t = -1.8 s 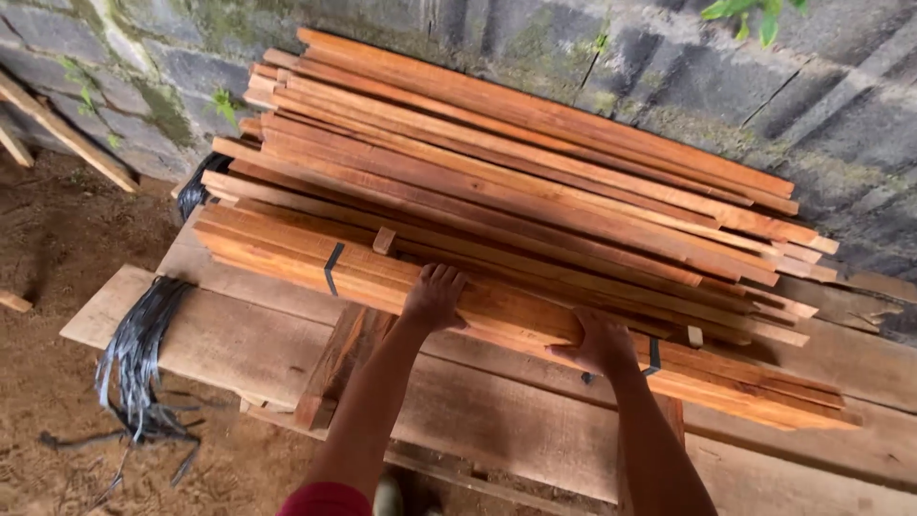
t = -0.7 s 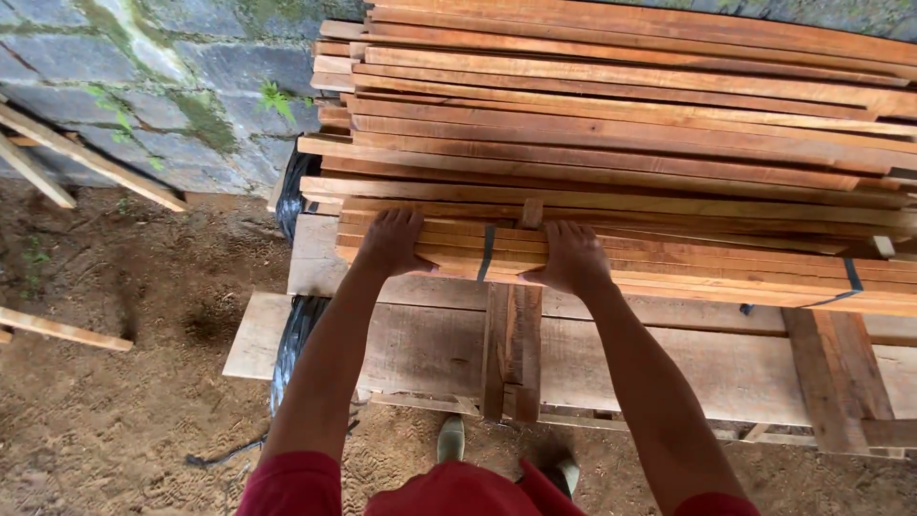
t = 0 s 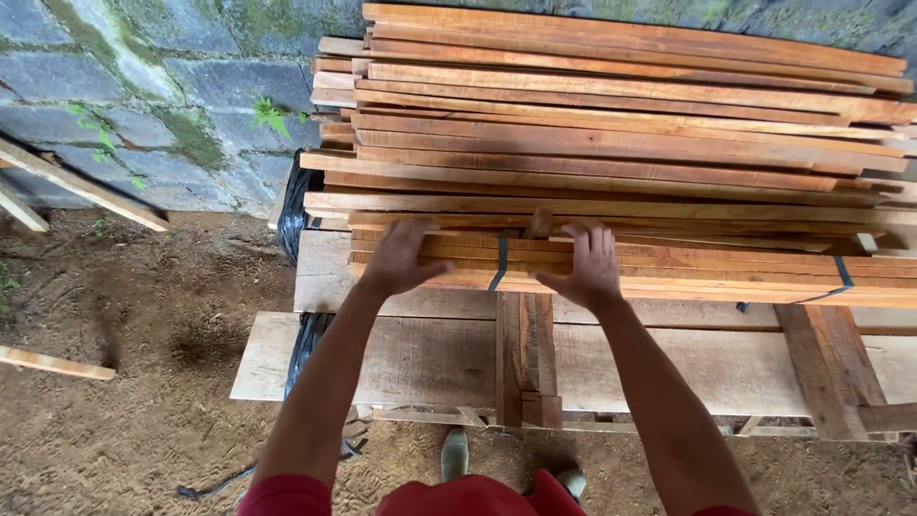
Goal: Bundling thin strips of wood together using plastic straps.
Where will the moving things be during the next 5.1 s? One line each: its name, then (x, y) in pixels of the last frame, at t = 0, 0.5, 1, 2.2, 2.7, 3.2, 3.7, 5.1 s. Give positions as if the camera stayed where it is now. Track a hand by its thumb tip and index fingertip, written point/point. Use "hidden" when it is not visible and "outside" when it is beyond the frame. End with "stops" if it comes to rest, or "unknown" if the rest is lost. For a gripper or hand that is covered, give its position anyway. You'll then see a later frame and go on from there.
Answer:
strapped bundle of wood strips: (685, 271) (670, 264) (667, 266) (679, 264) (677, 274) (658, 262) (660, 265) (675, 323)
left hand: (451, 273)/(434, 230) (304, 211)/(348, 201) (336, 240)/(354, 235) (333, 247)/(337, 236) (470, 250)/(455, 226) (585, 296)/(607, 232) (617, 287)/(637, 222) (638, 346)/(613, 296)
right hand: (542, 274)/(565, 228) (409, 284)/(425, 234) (397, 274)/(424, 234) (413, 272)/(418, 224) (524, 295)/(506, 252) (703, 296)/(716, 233) (734, 290)/(739, 243) (743, 348)/(755, 311)

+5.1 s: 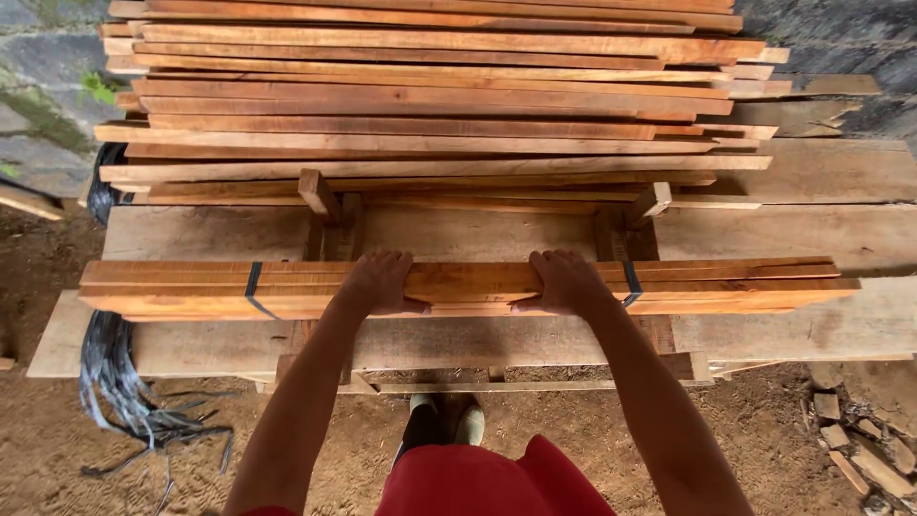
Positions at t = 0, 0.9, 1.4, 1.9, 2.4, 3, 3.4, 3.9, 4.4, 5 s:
strapped bundle of wood strips: (458, 288) (458, 280) (455, 254) (452, 253) (447, 257) (456, 254) (458, 253) (458, 247) (452, 232) (452, 237)
left hand: (423, 314)/(404, 265) (426, 293)/(415, 243) (415, 248)/(406, 219) (423, 261)/(408, 224) (460, 279)/(474, 236) (369, 273)/(394, 243) (386, 277)/(418, 241) (387, 279)/(414, 227) (411, 259)/(405, 211) (411, 263)/(406, 212)
right hand: (516, 310)/(538, 272) (520, 291)/(533, 245) (512, 256)/(528, 221) (512, 262)/(526, 223) (484, 284)/(478, 235) (562, 281)/(548, 238) (567, 279)/(552, 235) (574, 267)/(555, 223) (548, 254)/(560, 209) (551, 257)/(560, 209)

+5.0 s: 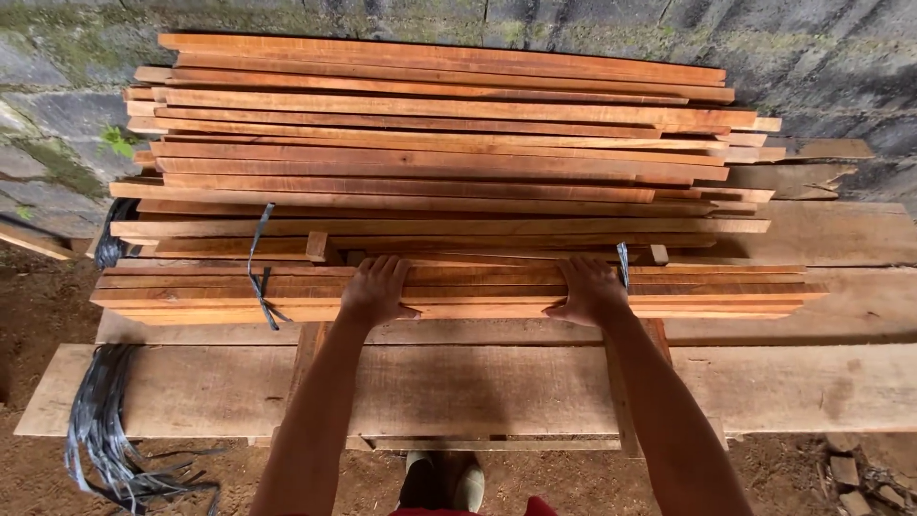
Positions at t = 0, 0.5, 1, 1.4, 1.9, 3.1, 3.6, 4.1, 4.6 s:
left hand: (409, 318)/(406, 266) (412, 316)/(406, 269) (416, 316)/(409, 268) (414, 315)/(407, 265) (409, 315)/(407, 265) (407, 316)/(406, 266) (462, 316)/(457, 273) (412, 316)/(399, 272) (412, 314)/(399, 270)
right hand: (551, 316)/(560, 267) (550, 313)/(560, 266) (551, 314)/(559, 269) (550, 312)/(560, 267) (544, 312)/(557, 263) (540, 315)/(555, 263) (473, 320)/(485, 272) (534, 318)/(542, 270) (531, 313)/(544, 274)

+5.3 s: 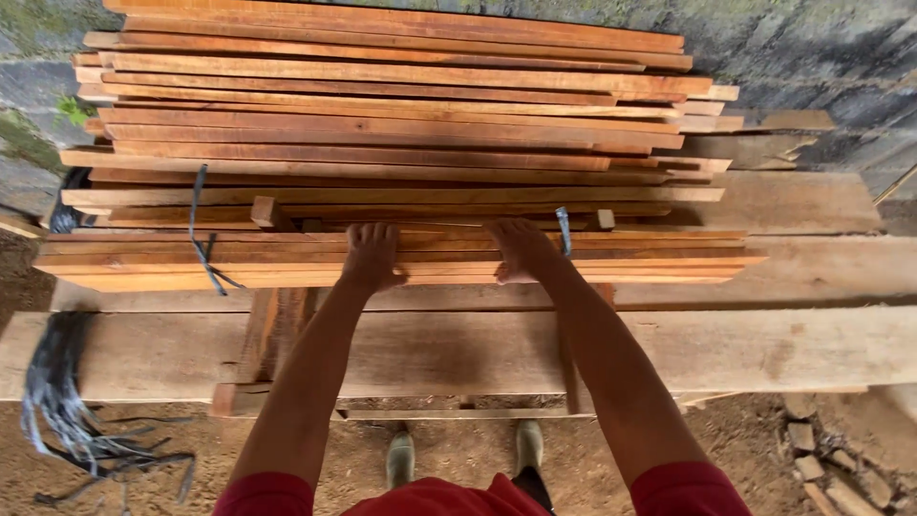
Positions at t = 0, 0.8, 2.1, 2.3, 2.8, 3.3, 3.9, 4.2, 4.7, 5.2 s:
strapped bundle of wood strips: (398, 258) (403, 261) (409, 253) (415, 256) (422, 255) (416, 255) (416, 256) (422, 254) (401, 258) (387, 258)
left hand: (402, 281)/(391, 237) (554, 280)/(557, 238) (420, 277)/(434, 231) (364, 278)/(377, 231) (362, 275)/(372, 232) (362, 254)/(366, 234) (360, 279)/(375, 230) (345, 276)/(366, 231) (232, 291)/(238, 249) (143, 282)/(135, 227)
right hand: (501, 285)/(486, 229) (656, 287)/(647, 235) (505, 263)/(512, 214) (460, 279)/(469, 230) (464, 277)/(475, 232) (460, 282)/(475, 237) (450, 277)/(465, 235) (381, 279)/(403, 231) (316, 278)/(325, 219) (231, 292)/(201, 227)

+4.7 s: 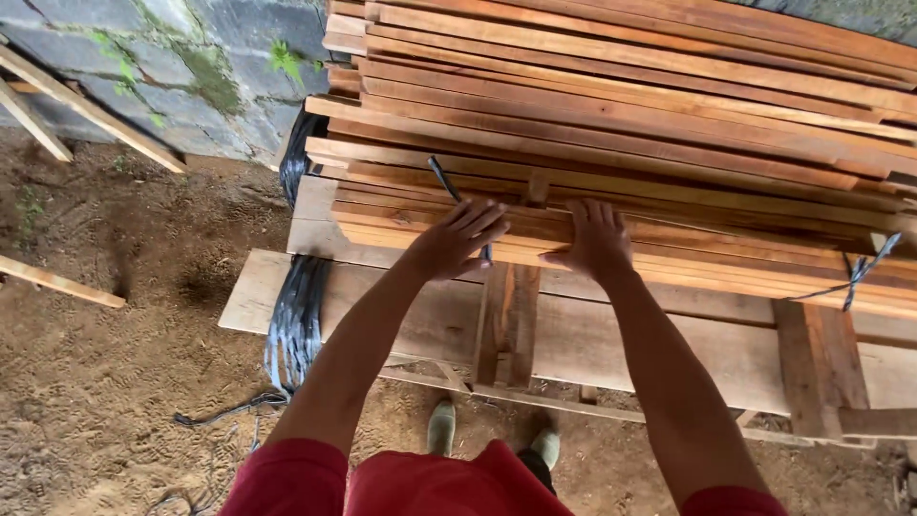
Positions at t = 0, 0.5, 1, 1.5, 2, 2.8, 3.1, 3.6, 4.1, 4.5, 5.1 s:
strapped bundle of wood strips: (681, 257) (662, 254) (661, 250) (652, 257) (653, 258) (617, 247) (624, 249) (628, 260) (630, 311) (626, 271) (632, 266)
left hand: (483, 266)/(507, 225) (369, 244)/(376, 190) (366, 244)/(368, 198) (365, 246)/(366, 202) (408, 236)/(385, 190) (579, 263)/(581, 216) (580, 266)/(591, 213) (583, 275)/(598, 237) (591, 327)/(592, 281) (592, 270)/(588, 231) (595, 265)/(597, 237)
right hand: (548, 262)/(570, 205) (479, 266)/(478, 200) (456, 254)/(467, 204) (457, 254)/(464, 206) (555, 273)/(543, 223) (693, 278)/(707, 233) (691, 279)/(706, 236) (698, 289)/(717, 254) (713, 343)/(714, 306) (709, 288)/(720, 246) (715, 283)/(727, 256)

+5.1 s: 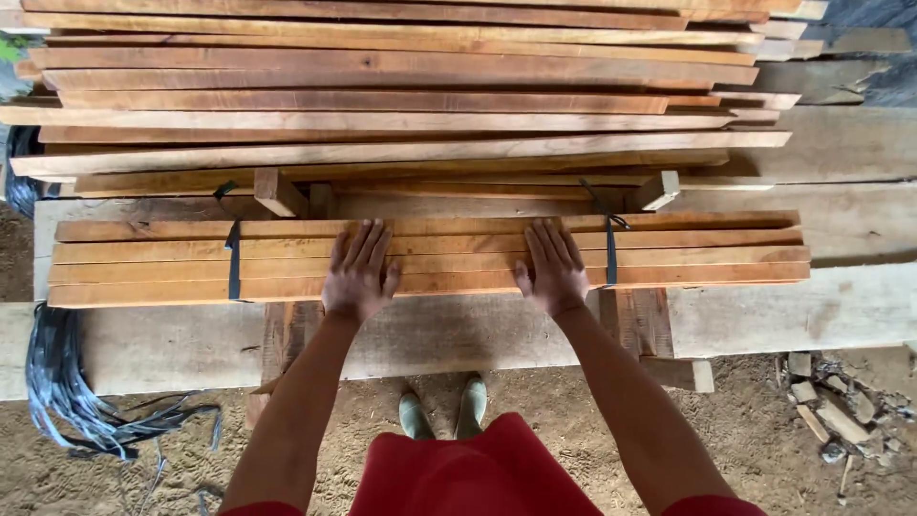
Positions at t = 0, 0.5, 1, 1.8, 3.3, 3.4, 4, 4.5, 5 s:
strapped bundle of wood strips: (430, 257) (429, 254) (429, 258) (432, 272) (722, 314) (744, 303) (853, 264) (879, 271) (901, 272)
left hand: (392, 261)/(390, 229) (392, 257)/(389, 223) (390, 261)/(386, 228) (413, 295)/(429, 311) (713, 321)/(684, 300) (716, 319)/(682, 299) (815, 278)/(836, 253) (885, 255)/(854, 255) outside/(872, 247)
right hand: (517, 260)/(526, 228) (519, 256)/(528, 225) (518, 260)/(528, 230) (487, 227)/(522, 252) (881, 354)/(893, 331) outside outside outside/(914, 338) outside/(910, 340)

